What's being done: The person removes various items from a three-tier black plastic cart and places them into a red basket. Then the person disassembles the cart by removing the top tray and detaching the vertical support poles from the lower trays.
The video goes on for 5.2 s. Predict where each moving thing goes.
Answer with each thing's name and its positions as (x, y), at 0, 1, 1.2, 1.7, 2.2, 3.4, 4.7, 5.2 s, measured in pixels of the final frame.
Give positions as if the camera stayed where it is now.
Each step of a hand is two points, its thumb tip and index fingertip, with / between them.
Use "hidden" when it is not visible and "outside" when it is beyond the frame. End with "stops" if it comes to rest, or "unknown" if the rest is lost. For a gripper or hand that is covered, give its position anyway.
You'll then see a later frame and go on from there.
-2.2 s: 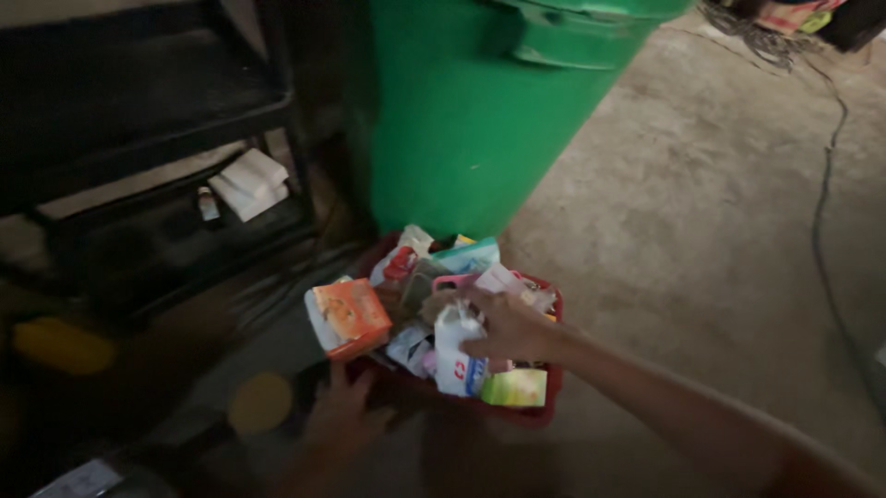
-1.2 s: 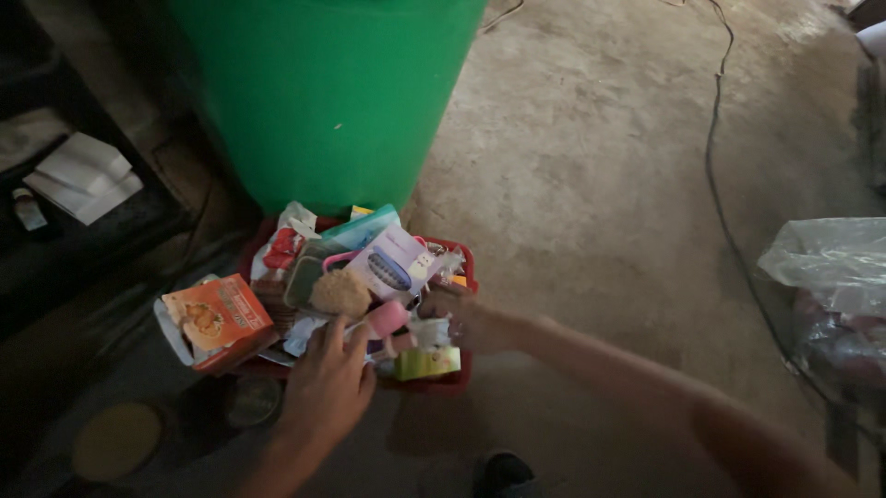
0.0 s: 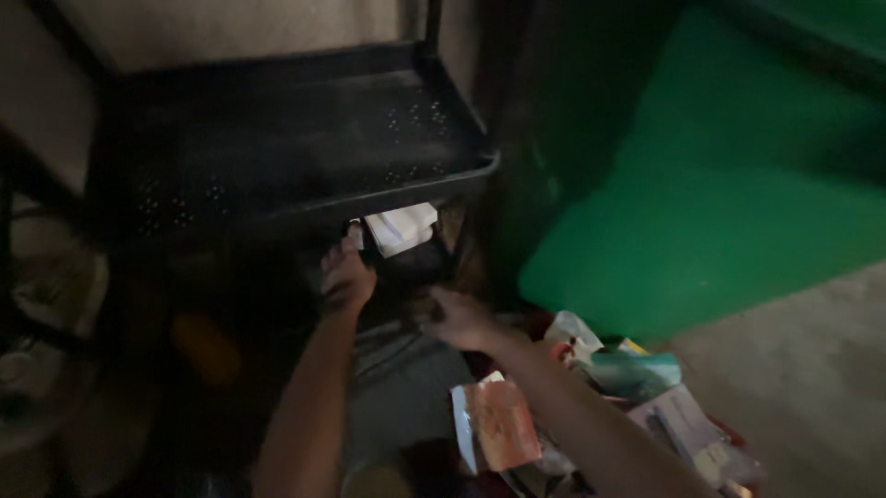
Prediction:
small brown bottle with white cap: (354, 235) (422, 288) (429, 268) (443, 277) (460, 290) (575, 453) (529, 471) (529, 471)
orange cardboard box: (498, 423) (498, 423) (498, 423) (498, 423) (498, 423) (533, 412) (499, 409) (499, 409)
left hand: (372, 267)/(353, 231) (362, 296)/(351, 278) (395, 303)/(392, 265) (426, 270)/(426, 257) (459, 312)/(451, 281) (546, 467)/(500, 372) (420, 262)/(408, 208) (427, 262)/(406, 206)
right hand: (420, 326)/(425, 298) (433, 309)/(441, 285) (435, 323)/(442, 297) (477, 325)/(468, 303) (476, 309)/(488, 294) (569, 486)/(586, 423) (479, 334)/(475, 298) (488, 339)/(481, 302)

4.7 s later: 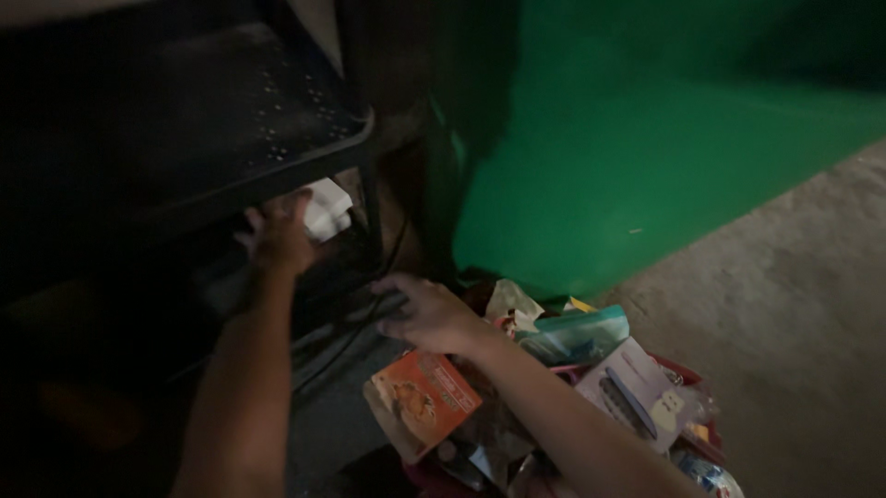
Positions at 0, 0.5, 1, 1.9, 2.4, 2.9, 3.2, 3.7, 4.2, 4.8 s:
orange cardboard box: (422, 401) (422, 401) (422, 401) (422, 401) (422, 401) (422, 401) (445, 386) (466, 378) (461, 406) (461, 406)
stack of white paper napkins: (324, 209) (323, 208) (309, 201) (268, 254) (562, 429) (667, 377) (628, 398) (620, 396) hidden hidden
left hand: (329, 251)/(306, 194) (338, 251)/(304, 191) (305, 240)/(273, 186) (285, 293)/(219, 225) (492, 443)/(423, 279) (500, 469)/(449, 290) (457, 443)/(427, 317) (483, 431)/(437, 302) (466, 381)/(400, 295) outside
right hand: (380, 327)/(378, 286) (388, 332)/(381, 291) (395, 329)/(385, 292) (436, 330)/(426, 291) (582, 336)/(541, 285) (667, 339)/(651, 305) (615, 342)/(598, 315) (578, 345)/(592, 302) (543, 356)/(565, 284) (353, 167)/(360, 160)

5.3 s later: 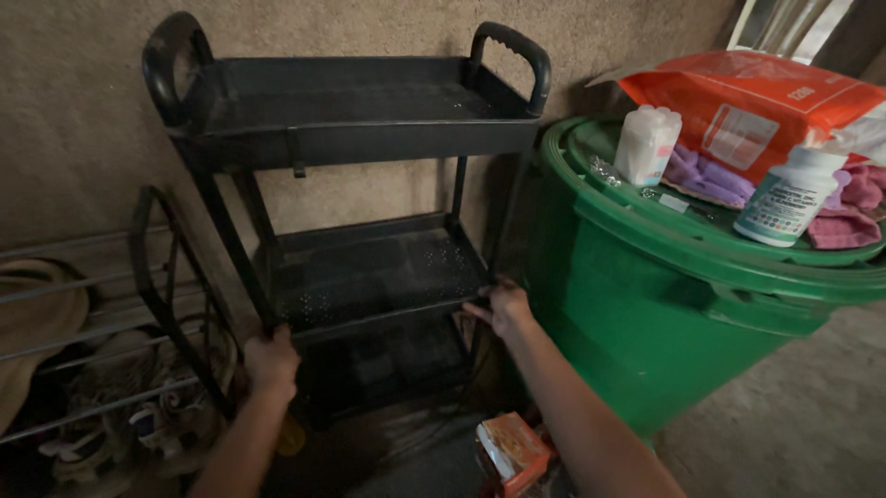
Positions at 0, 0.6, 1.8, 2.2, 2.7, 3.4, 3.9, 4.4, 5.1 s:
black three-tier plastic cart: (367, 242) (375, 221) outside hidden outside outside outside outside outside
black plastic cart handle: (169, 55) (38, 4) hidden hidden outside outside outside outside outside
black plastic cart handle: (515, 44) outside hidden hidden hidden outside outside outside outside
left hand: (282, 327)/(272, 328) (268, 321)/(241, 307) (842, 475)/(735, 446) outside outside outside outside/(866, 279) (869, 292)/(853, 288) outside
right hand: (487, 290)/(494, 276) (529, 256)/(517, 252) unknown

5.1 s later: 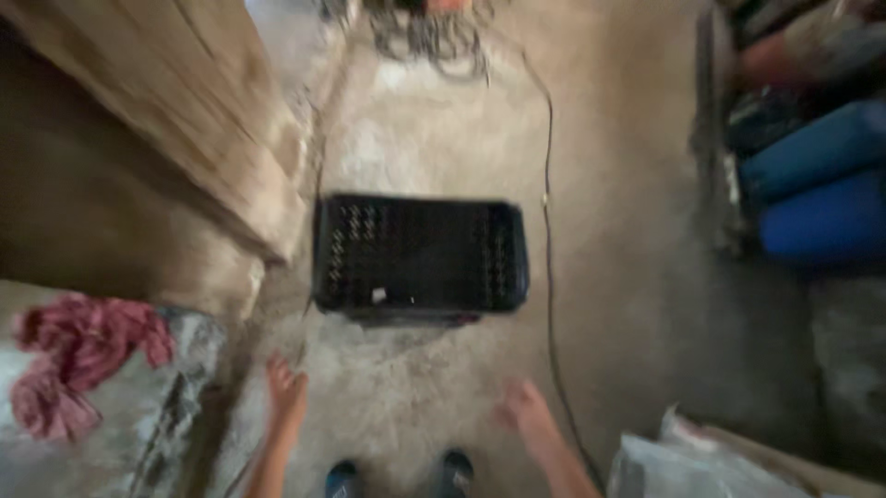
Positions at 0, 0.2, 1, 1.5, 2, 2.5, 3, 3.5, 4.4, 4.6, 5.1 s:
black three-tier plastic cart: (418, 259) (418, 259) (431, 282) (431, 284) (436, 290) (442, 286) (439, 280) (428, 291) (440, 277) (431, 280) (421, 284)
black plastic cart handle: (321, 252) (321, 252) (343, 262) (345, 263) (349, 266) (346, 264) (342, 280) (326, 271) (572, 241) (548, 226) (535, 236)
black plastic cart handle: (522, 256) (522, 256) (537, 270) (535, 272) (526, 273) (522, 259) (516, 249) (503, 270) (540, 247) (540, 247) (535, 271)
left hand: (306, 371)/(275, 348) (303, 373)/(273, 345) (349, 291)/(342, 264) (365, 277)/(359, 238) (370, 286)/(364, 249) (373, 285)/(370, 251) (355, 278)/(336, 249) (359, 325)/(360, 313) (501, 300)/(496, 263) (506, 299)/(500, 257) (495, 294)/(496, 271)
right hand: (506, 399)/(506, 381) (486, 413)/(481, 389) (356, 284)/(374, 280) (372, 275)/(370, 284) (372, 270)/(372, 287) (363, 266)/(366, 286) (365, 301)/(374, 311) (335, 333)/(352, 328) (548, 277)/(557, 284) (509, 280)/(536, 275) (513, 270)/(518, 275)

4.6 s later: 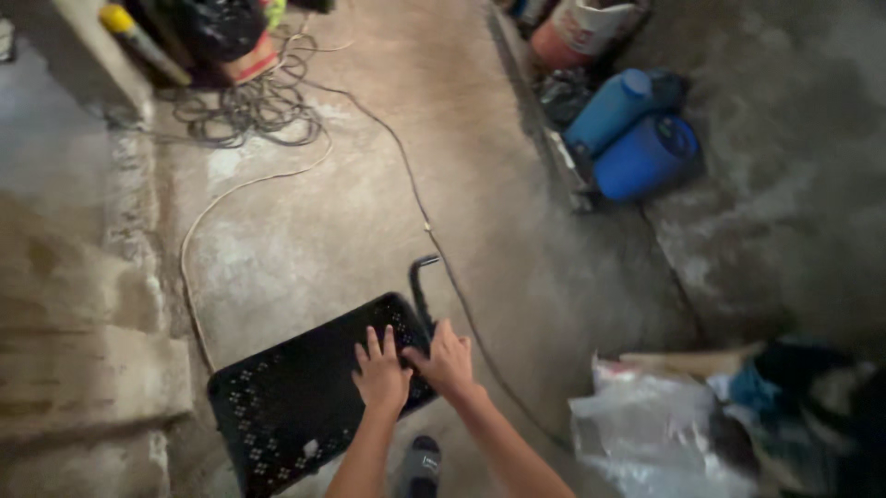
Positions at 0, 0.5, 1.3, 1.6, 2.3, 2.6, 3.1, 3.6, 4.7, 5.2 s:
black three-tier plastic cart: (318, 391) (309, 399) (271, 393) (271, 393) (271, 393) (271, 393) (271, 393) (271, 393) (316, 474) (308, 487)
black plastic cart handle: (419, 293) (409, 313) (307, 352) outside (139, 478) (168, 446) (199, 423) (188, 454) hidden hidden
black plastic cart handle: (413, 329) (423, 357) (300, 399) outside outside (137, 473) (188, 435) (184, 468) hidden hidden
left hand: (411, 372)/(388, 327) (399, 368)/(391, 340) (317, 384)/(331, 371) outside/(191, 481) outside/(158, 482) (166, 460)/(167, 460) (196, 445)/(161, 438) (187, 453)/(135, 436) outside outside
right hand: (406, 352)/(432, 332) (407, 338)/(415, 338) (337, 400)/(327, 359) outside outside/(179, 488) (218, 458)/(205, 442) (241, 436)/(227, 423) (218, 477)/(192, 455) outside outside

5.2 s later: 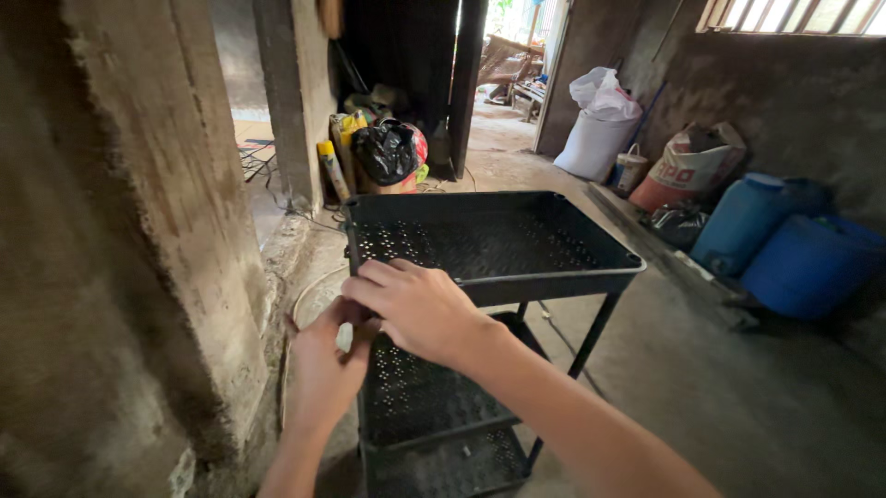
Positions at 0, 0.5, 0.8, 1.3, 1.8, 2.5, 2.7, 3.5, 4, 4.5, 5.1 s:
black three-tier plastic cart: (478, 339) (444, 359) (460, 360) (479, 355) (479, 355) (479, 355) (479, 355) (412, 328) (440, 336) (444, 355) (434, 323)
left hand: (374, 321)/(367, 314) (374, 331)/(364, 321) (371, 322)/(361, 321) (399, 336)/(323, 252) (317, 285)/(302, 242) (344, 195)/(346, 184) (463, 207)/(462, 176) (631, 324)/(624, 301) (627, 324)/(683, 276) (335, 348)/(318, 333) (312, 253)/(305, 216)
right hand: (371, 327)/(353, 295) (383, 278)/(355, 250) (382, 306)/(346, 264) (552, 330)/(603, 216) (487, 341)/(489, 280) (493, 266)/(501, 228) (543, 241)/(559, 207) (583, 333)/(584, 312) (608, 323)/(598, 295) (617, 293)/(591, 307) (530, 326)/(505, 348)

